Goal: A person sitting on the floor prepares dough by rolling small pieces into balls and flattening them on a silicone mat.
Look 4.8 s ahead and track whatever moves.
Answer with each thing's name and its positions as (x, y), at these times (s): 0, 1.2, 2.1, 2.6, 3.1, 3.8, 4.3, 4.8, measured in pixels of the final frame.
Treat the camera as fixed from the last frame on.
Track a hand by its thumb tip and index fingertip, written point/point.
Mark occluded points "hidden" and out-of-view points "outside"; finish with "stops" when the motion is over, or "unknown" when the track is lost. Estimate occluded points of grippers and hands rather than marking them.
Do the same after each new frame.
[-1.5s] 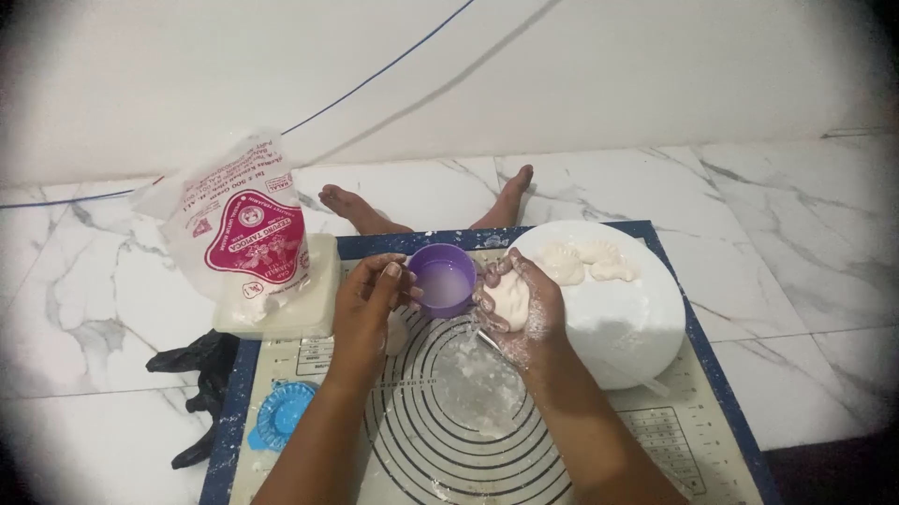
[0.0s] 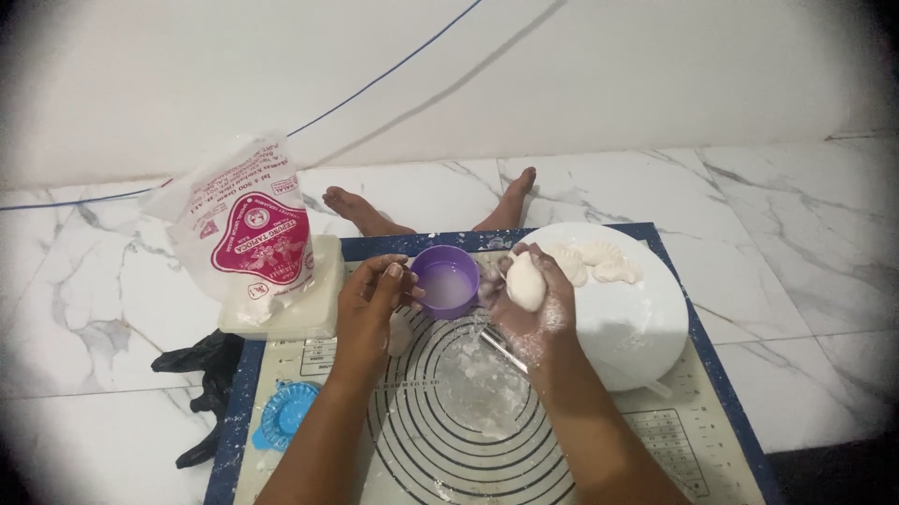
white dough lump: (525, 282) (507, 301) (507, 290) (497, 281) (503, 293) (500, 277) (516, 302) (510, 295)
right hand: (538, 250)/(520, 245) (507, 261)/(508, 269) (498, 288)/(507, 253) (500, 257)/(496, 242) (492, 267)/(497, 258) (513, 256)/(505, 239) (533, 245)/(515, 266) (527, 250)/(510, 265)

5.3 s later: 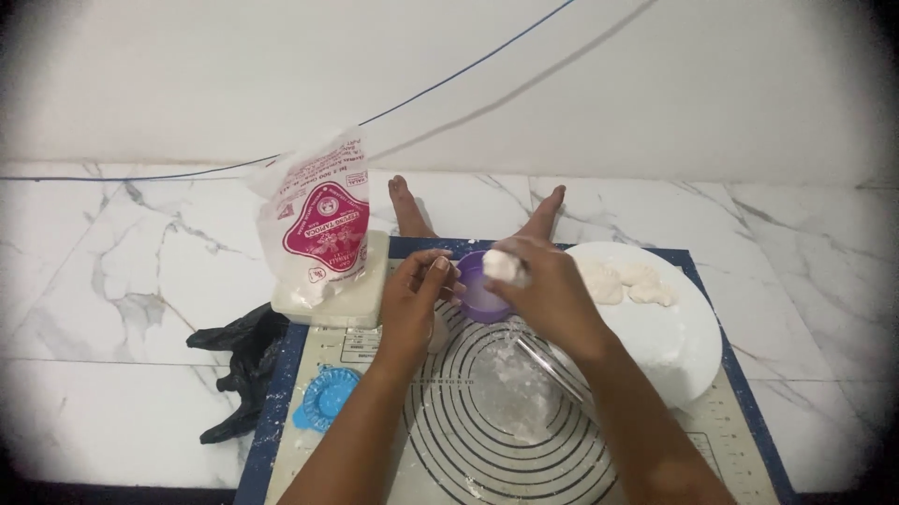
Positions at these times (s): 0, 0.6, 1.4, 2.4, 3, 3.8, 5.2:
white dough lump: (503, 267) (482, 273) (502, 258) (549, 283) (541, 306) (521, 286) (546, 287)
right hand: (495, 289)/(493, 245) (485, 288)/(473, 263) (495, 276)/(499, 243) (570, 247)/(543, 240) (554, 261)/(534, 278) (544, 268)/(516, 250) (561, 270)/(554, 270)

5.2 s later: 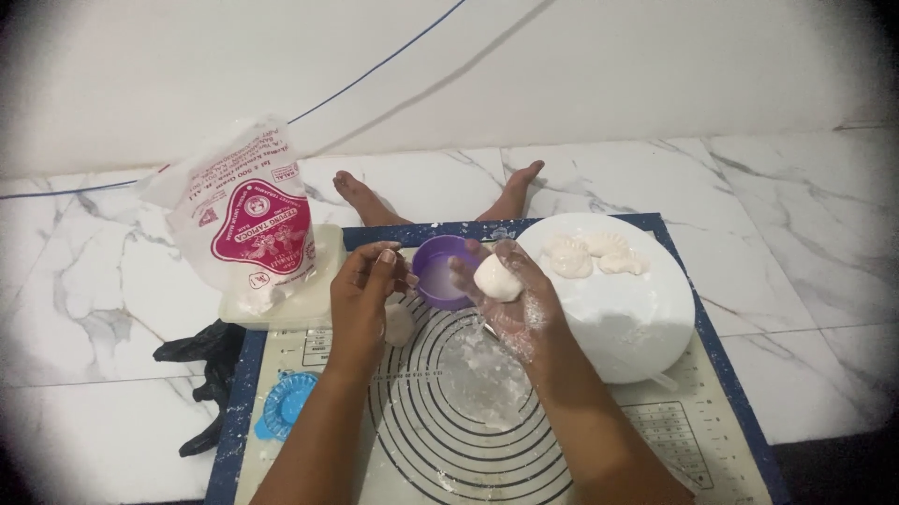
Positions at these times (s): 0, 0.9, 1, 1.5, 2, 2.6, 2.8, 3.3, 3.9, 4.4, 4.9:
white dough lump: (499, 278) (505, 298) (508, 303) (510, 290) (491, 364) (478, 354) (490, 325) (500, 325) (476, 291) (504, 332) (500, 308)
right hand: (513, 258)/(505, 259) (534, 239)/(522, 283) (536, 237)/(527, 289) (539, 237)/(519, 271) (480, 388)/(482, 349) (470, 366)/(475, 334) (470, 334)/(483, 301) (494, 283)/(483, 310) (495, 269)/(470, 254) (506, 273)/(506, 310) (518, 259)/(489, 273)

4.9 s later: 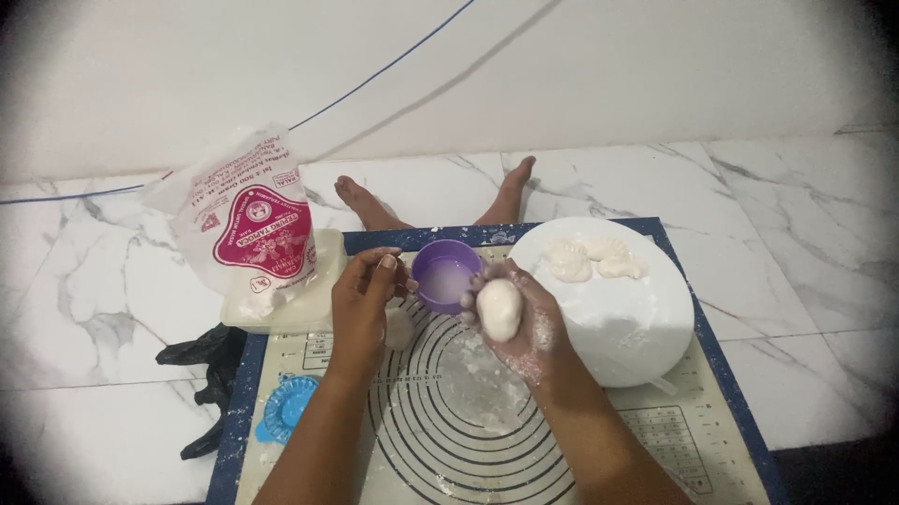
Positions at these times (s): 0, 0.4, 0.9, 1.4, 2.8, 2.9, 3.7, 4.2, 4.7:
white dough lump: (500, 309) (508, 323) (502, 302) (514, 321) (508, 292) (518, 302) (528, 287) (524, 300) (521, 307)
right hand: (517, 259)/(489, 274) (520, 262)/(500, 301) (509, 267)/(493, 266) (528, 256)/(510, 296) (514, 264)/(511, 262) (536, 250)/(517, 276) (537, 256)/(523, 251) (539, 254)/(518, 278) (555, 253)/(518, 278)

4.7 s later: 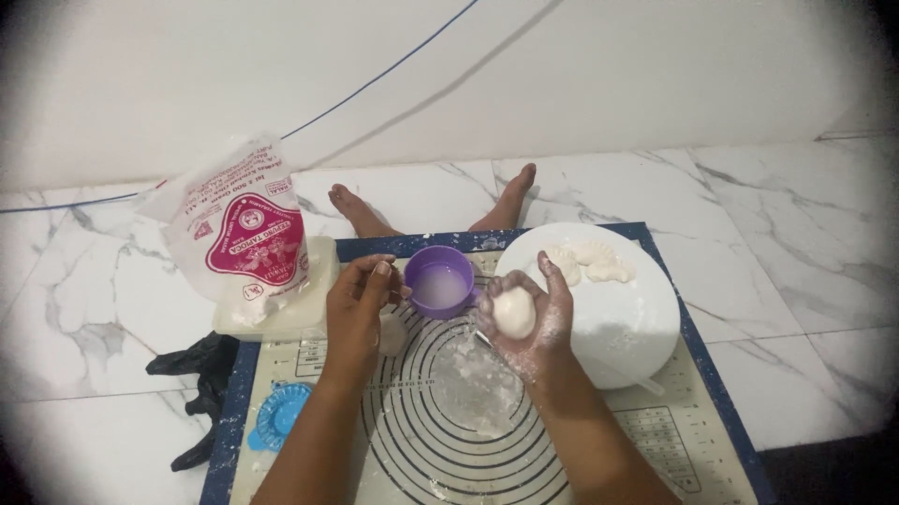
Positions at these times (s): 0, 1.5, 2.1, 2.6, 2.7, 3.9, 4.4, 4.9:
white dough lump: (514, 311) (481, 288) (509, 324) (461, 299) (473, 308) (500, 323) (481, 288) (460, 280)
left hand: (384, 265)/(393, 258) (383, 264)/(391, 257) (381, 265)/(389, 257) (382, 265)/(391, 257) (382, 265)/(390, 257) (385, 263)/(392, 255) (408, 277)/(412, 266) (452, 308)/(437, 267)
right hand: (547, 258)/(511, 283) (505, 268)/(484, 254) (516, 271)/(514, 306) (476, 271)/(454, 262) (485, 276)/(462, 266) (511, 261)/(499, 295) (492, 284)/(488, 245) (468, 284)/(481, 247)

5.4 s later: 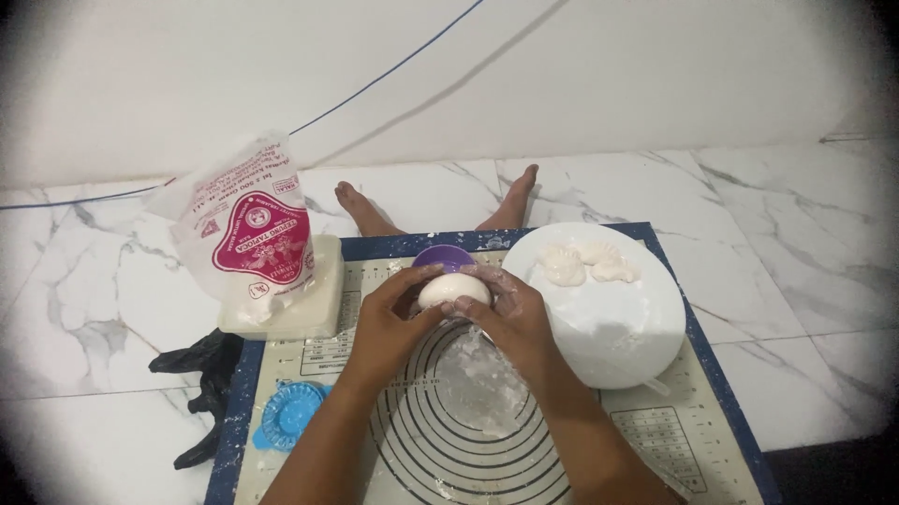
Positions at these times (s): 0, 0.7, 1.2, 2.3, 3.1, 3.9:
white dough lump: (454, 293) (458, 300) (477, 296) (480, 285) (478, 287) (468, 278)
small white dough piece: hidden hidden (432, 298) (388, 314) (393, 307) (378, 297)
left hand: (451, 310)/(439, 270) (446, 315)/(442, 284) (427, 308)/(428, 280) (385, 329)/(388, 298) (388, 317)/(392, 288) (404, 280)/(399, 263)
right hand: (454, 304)/(463, 270) (459, 308)/(468, 278) (488, 289)/(483, 267) (493, 274)/(477, 249) (480, 285)/(476, 255) (477, 284)/(477, 250)

